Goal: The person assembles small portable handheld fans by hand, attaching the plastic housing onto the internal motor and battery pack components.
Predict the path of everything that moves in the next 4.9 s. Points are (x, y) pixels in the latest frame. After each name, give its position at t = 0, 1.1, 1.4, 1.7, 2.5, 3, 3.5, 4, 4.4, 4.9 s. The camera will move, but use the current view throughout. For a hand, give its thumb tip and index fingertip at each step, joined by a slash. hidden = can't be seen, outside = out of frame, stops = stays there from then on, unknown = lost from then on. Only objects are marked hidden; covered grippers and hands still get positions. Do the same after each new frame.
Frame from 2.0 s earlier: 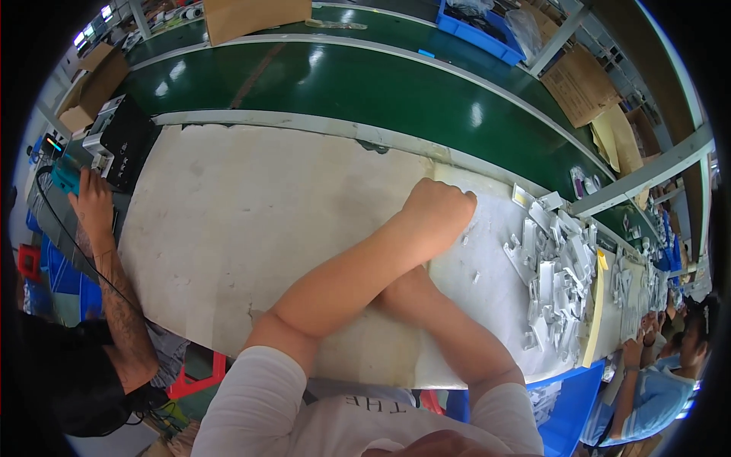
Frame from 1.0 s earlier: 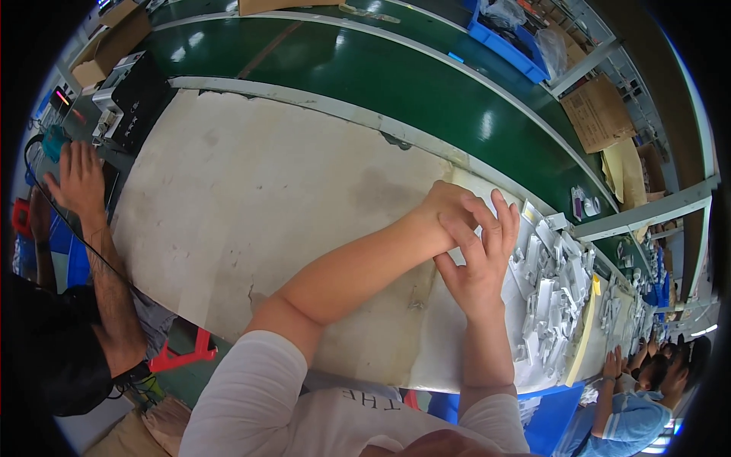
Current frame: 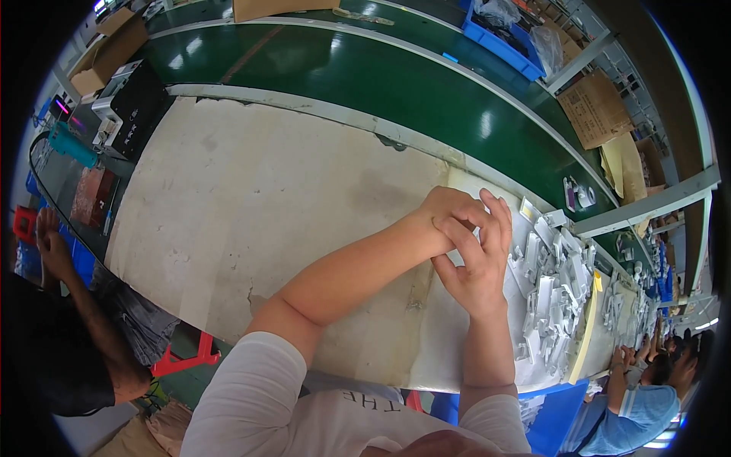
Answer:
left hand: (473, 227)/(463, 232) (477, 232)/(465, 234) (481, 233)/(468, 234) (492, 206)/(502, 173) (490, 205)/(502, 169) (509, 193)/(522, 156) (507, 191)/(536, 150) (486, 202)/(499, 168) (464, 237)/(469, 211) (515, 203)/(538, 153)

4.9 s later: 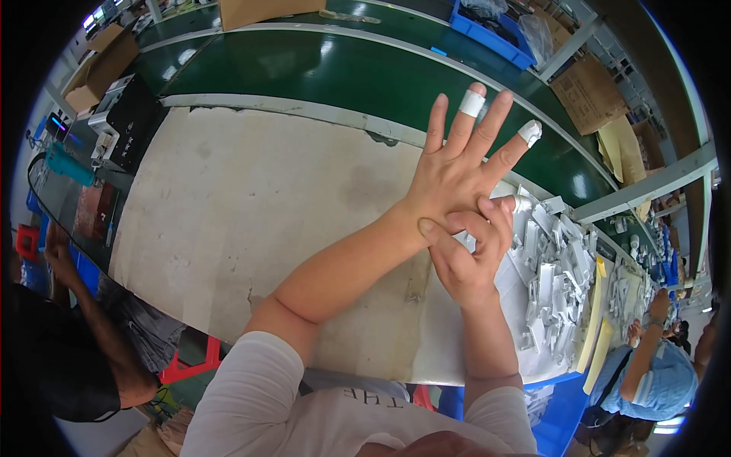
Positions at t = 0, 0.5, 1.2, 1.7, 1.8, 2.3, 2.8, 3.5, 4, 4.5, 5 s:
left hand: (505, 189)/(524, 136) (478, 181)/(489, 142) (488, 174)/(506, 133) (451, 178)/(459, 147) (446, 152)/(456, 116) (453, 170)/(459, 152) (450, 166)/(456, 146) (450, 170)/(456, 150) (449, 172)/(454, 152) (455, 172)/(465, 158) (459, 181)/(473, 169)
right hand: (427, 235)/(429, 226) (427, 235)/(430, 223) (427, 236)/(425, 224) (433, 228)/(462, 182) (471, 202)/(478, 178) (429, 218)/(411, 204) (414, 231)/(406, 201) (419, 232)/(410, 204) (418, 218)/(407, 199) (410, 220)/(411, 194) (408, 221)/(411, 193)

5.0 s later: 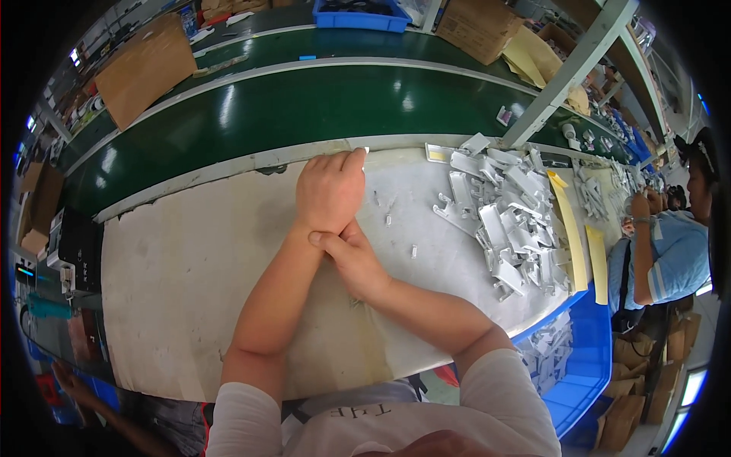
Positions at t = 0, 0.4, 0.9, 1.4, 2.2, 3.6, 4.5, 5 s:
left hand: (353, 174)/(360, 156) (346, 157)/(350, 127) (342, 168)/(343, 142) (349, 170)/(348, 140) (348, 174)/(350, 155) (351, 170)/(355, 150) (348, 177)/(340, 175) (346, 159)/(345, 125)

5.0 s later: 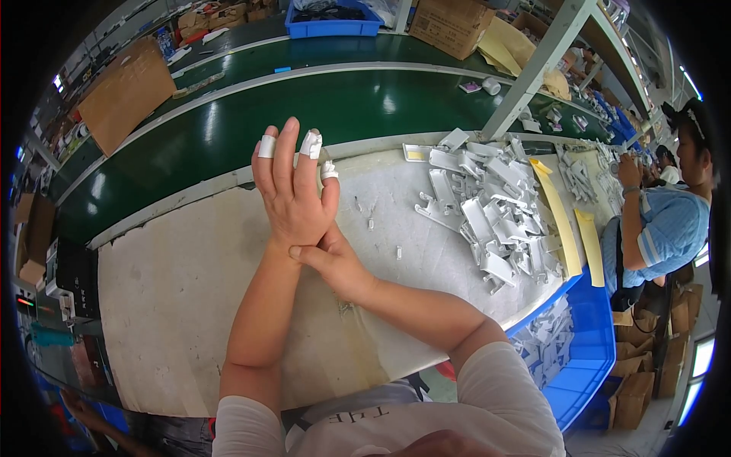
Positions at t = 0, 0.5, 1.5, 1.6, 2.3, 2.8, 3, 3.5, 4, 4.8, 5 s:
white handheld fan with purple battery: (480, 87) (480, 87) (480, 87) (480, 87) (480, 87) (480, 87) (480, 87) (480, 87) (480, 87) (314, 114) (266, 188)
left hand: (321, 168)/(316, 135) (327, 181)/(324, 164) (330, 178)/(333, 151) (330, 179)/(333, 155) (331, 176)/(331, 154) (324, 173)/(318, 138) (331, 181)/(333, 163) (352, 213)/(352, 187) (376, 239)/(382, 211) (307, 166)/(332, 169) (294, 183)/(318, 181)
right hand: (296, 249)/(296, 210) (299, 240)/(294, 216) (299, 242)/(294, 218) (300, 241)/(294, 220) (297, 241)/(294, 216) (296, 246)/(296, 209) (299, 241)/(293, 219) (359, 167)/(355, 165) (410, 88)/(415, 70) (350, 159)/(340, 151) (323, 245)/(301, 240)

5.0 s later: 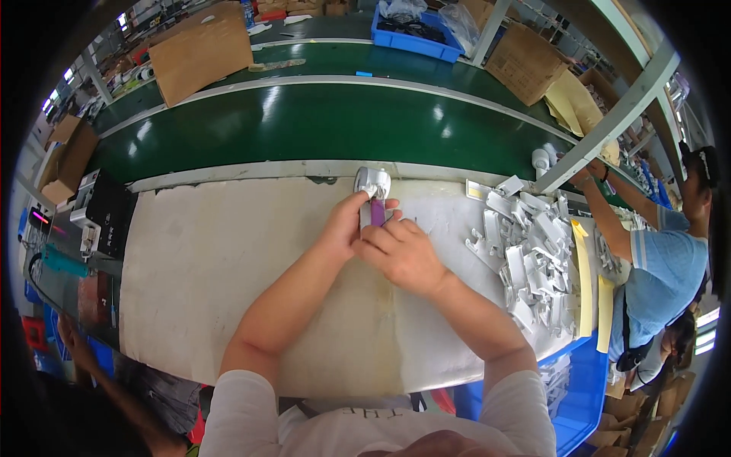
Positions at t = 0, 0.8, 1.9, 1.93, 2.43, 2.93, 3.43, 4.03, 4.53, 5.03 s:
white handheld fan with purple battery: (373, 197) (342, 284) (378, 285) (381, 286) (358, 271) (330, 261) (299, 243) (304, 242) (321, 250) (327, 242)
white plastic handle cover: hidden hidden hidden hidden hidden hidden (405, 256) (350, 274) (363, 275) (365, 263)
left hand: (364, 188)/(384, 192) (339, 235)/(359, 236) (365, 286)/(364, 270) (364, 288)/(363, 272) (366, 254)/(374, 257) (350, 231)/(366, 231) (333, 217)/(345, 204) (336, 223)/(346, 202) (345, 234)/(349, 208) (334, 227)/(340, 202)
right hand: (380, 254)/(363, 245) (385, 270)/(389, 217) (407, 286)/(390, 252) (407, 286)/(389, 253) (454, 246)/(458, 217) (498, 245)/(513, 210) (427, 260)/(425, 232) (365, 269)/(363, 234) (365, 271)/(371, 233) (375, 254)/(382, 214)

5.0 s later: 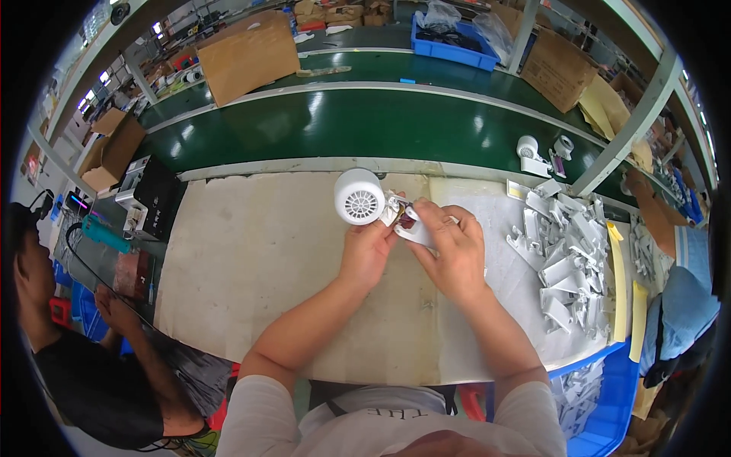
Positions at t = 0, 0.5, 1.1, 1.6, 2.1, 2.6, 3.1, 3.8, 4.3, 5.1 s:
white handheld fan with purple battery: (383, 208) (383, 213) (391, 219) (389, 209) (390, 223) (379, 210) (266, 202) (189, 233) stops
white plastic handle cover: (416, 230) (430, 237) (433, 239) (460, 220) (433, 233) (414, 237) (250, 213) (183, 253) stops
white handheld fan with purple battery: (531, 157) (531, 157) (531, 157) (531, 157) (531, 157) (531, 157) (531, 157) (439, 147) (375, 269) (321, 255)
left hand: (384, 214)/(389, 193) (387, 220)/(392, 194) (398, 231)/(397, 198) (389, 216)/(396, 194) (397, 229)/(396, 209) (377, 212)/(378, 189) (253, 222)/(247, 205) (347, 213)/(367, 226) (406, 270)/(419, 261) (364, 247)/(366, 217)
right hand: (421, 242)/(429, 201) (416, 259)/(424, 212) (420, 258)/(428, 215) (440, 238)/(461, 196) (409, 247)/(415, 207) (414, 255)/(427, 254) (478, 180)/(471, 168) (460, 177)/(463, 167) (417, 306)/(403, 301) (395, 261)/(397, 252)

